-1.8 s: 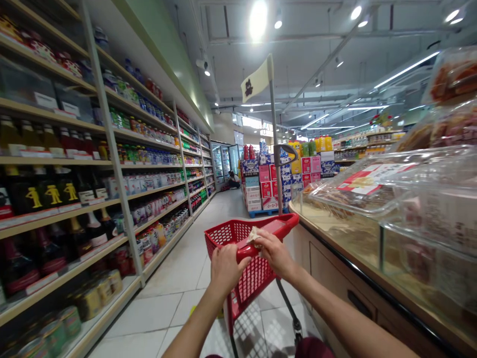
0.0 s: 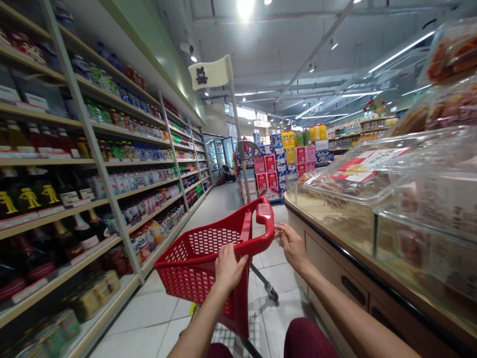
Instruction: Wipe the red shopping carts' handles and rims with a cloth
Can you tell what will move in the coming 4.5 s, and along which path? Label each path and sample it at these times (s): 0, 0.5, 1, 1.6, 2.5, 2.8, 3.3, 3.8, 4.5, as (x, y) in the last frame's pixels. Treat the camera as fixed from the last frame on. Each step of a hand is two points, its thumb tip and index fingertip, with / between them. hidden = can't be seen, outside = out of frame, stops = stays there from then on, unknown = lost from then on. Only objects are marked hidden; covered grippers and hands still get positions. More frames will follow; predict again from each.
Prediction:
small red shopping cart: (218, 266) (222, 273) (224, 274) (225, 279) (228, 276) (229, 275) (230, 274) (231, 279) (234, 281)
crumpled white cloth: (278, 234) (259, 240) (255, 250) (288, 227) (285, 236) (280, 262) (271, 259) hidden hidden
left hand: (242, 257)/(230, 245) (259, 269)/(251, 245) (244, 286)/(239, 259) (252, 292)/(247, 260) (257, 292)/(250, 259) unknown
right hand: (282, 235)/(274, 229) (268, 239)/(259, 237) (266, 249)/(257, 244) (289, 241)/(279, 233) (297, 261)/(287, 250) (292, 277)/(281, 267) (282, 273)/(270, 262) (263, 255)/(253, 250) (232, 285)/(224, 272)

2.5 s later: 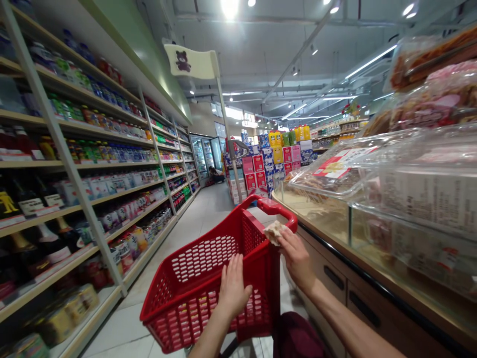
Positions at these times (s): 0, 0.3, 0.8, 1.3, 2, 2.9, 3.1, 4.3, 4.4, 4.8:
small red shopping cart: (219, 276) (220, 276) (221, 275) (222, 280) (225, 281) (224, 275) (224, 276) (227, 271) (228, 270) (231, 270)
crumpled white cloth: (274, 233) (269, 258) (260, 256) hidden hidden (212, 282) (168, 301) (219, 273) (194, 287) (219, 277)
right hand: (285, 256)/(275, 246) (280, 272)/(270, 263) (271, 269)/(260, 260) (253, 253)/(243, 249) (223, 285)/(214, 273) (248, 271)/(241, 261) (248, 271)/(241, 261) (249, 265)/(243, 257) (251, 262)/(245, 253) (254, 264)/(248, 252)

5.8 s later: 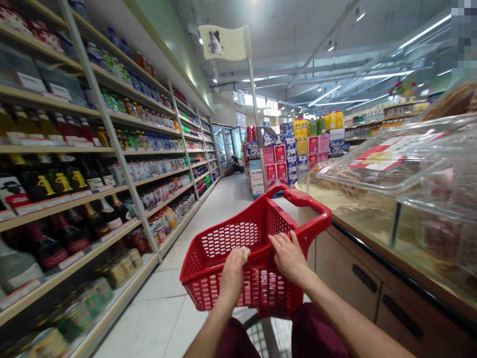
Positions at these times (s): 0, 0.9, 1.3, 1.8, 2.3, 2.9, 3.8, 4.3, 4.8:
crumpled white cloth: (245, 254) (243, 254) (255, 250) (243, 253) (233, 257) (210, 264) (203, 295) (219, 267) (244, 259)
left hand: (242, 260)/(250, 248) (234, 265)/(243, 251) (246, 262)/(254, 247) (234, 265)/(242, 251) (219, 274)/(230, 256) (201, 279)/(211, 261) (197, 312)/(208, 294) (220, 287)/(231, 271) (240, 280)/(250, 267)

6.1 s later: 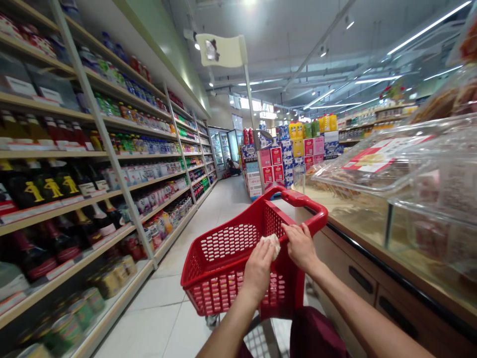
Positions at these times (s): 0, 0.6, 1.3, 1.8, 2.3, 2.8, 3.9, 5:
small red shopping cart: (252, 253) (247, 255) (245, 256) (247, 255) (246, 257) (246, 259) (247, 261) (250, 260)
crumpled white cloth: (272, 246) (260, 246) (234, 257) (241, 255) (250, 252) (248, 253) (238, 258) (228, 262)
left hand: (268, 257)/(277, 244) (251, 262)/(261, 246) (225, 273)/(234, 254) (231, 268)/(239, 253) (241, 266)/(250, 250) (237, 266)/(245, 251) (224, 274)/(235, 257) (219, 276)/(227, 260)
right hand: (293, 240)/(281, 224) (289, 244)/(276, 230) (286, 247)/(274, 235) (281, 249)/(272, 240) (282, 248)/(273, 240) stops

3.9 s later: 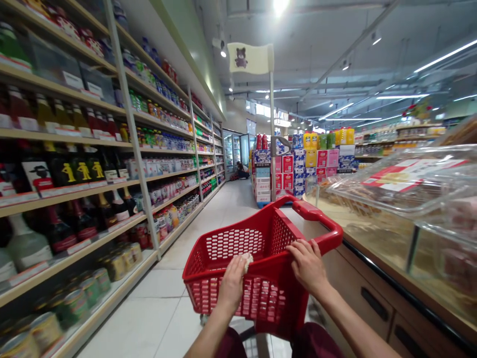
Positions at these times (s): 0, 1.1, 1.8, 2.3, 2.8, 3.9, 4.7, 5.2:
small red shopping cart: (257, 265) (260, 263) (260, 259) (261, 252) (267, 241) (263, 227) (272, 228) (273, 225)
crumpled white cloth: (247, 261) (237, 263) (236, 260) (218, 262) (248, 254) (264, 242) (286, 251) (277, 246)
left hand: (232, 274)/(244, 259) (226, 275)/(236, 261) (228, 270)/(237, 257) (211, 271)/(221, 259) (240, 269)/(246, 252) (259, 260)/(259, 261) (273, 258)/(270, 258) (269, 256)/(273, 249)
right hand: (296, 258)/(286, 248) (298, 257)/(288, 246) (295, 254)/(286, 245) (297, 242)/(288, 234) (255, 269)/(252, 257) (270, 247)/(265, 241) (291, 255)/(287, 249) (288, 258)/(278, 248)

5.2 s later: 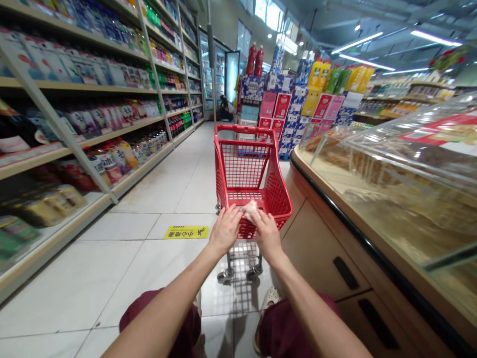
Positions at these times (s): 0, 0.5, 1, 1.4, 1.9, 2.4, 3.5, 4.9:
small red shopping cart: (250, 184) (241, 180) (240, 181) (240, 182) (243, 183) (248, 184) stops
crumpled white cloth: (250, 210) (261, 208) (251, 208) (246, 212) (238, 219) (243, 218) (266, 215) (241, 217)
left hand: (239, 222)/(244, 214) (231, 219)/(240, 211) (229, 221)/(239, 212) (226, 225)/(236, 215) (227, 225)/(237, 216) (229, 223)/(239, 216) (234, 229)/(241, 216) (228, 230)/(236, 210)
right hand: (262, 226)/(251, 213) (263, 219)/(257, 208) (255, 218)/(246, 207) (249, 217)/(246, 207) (245, 227)/(236, 216) (246, 229)/(237, 216) (272, 228)/(266, 210) (251, 229)/(241, 219)

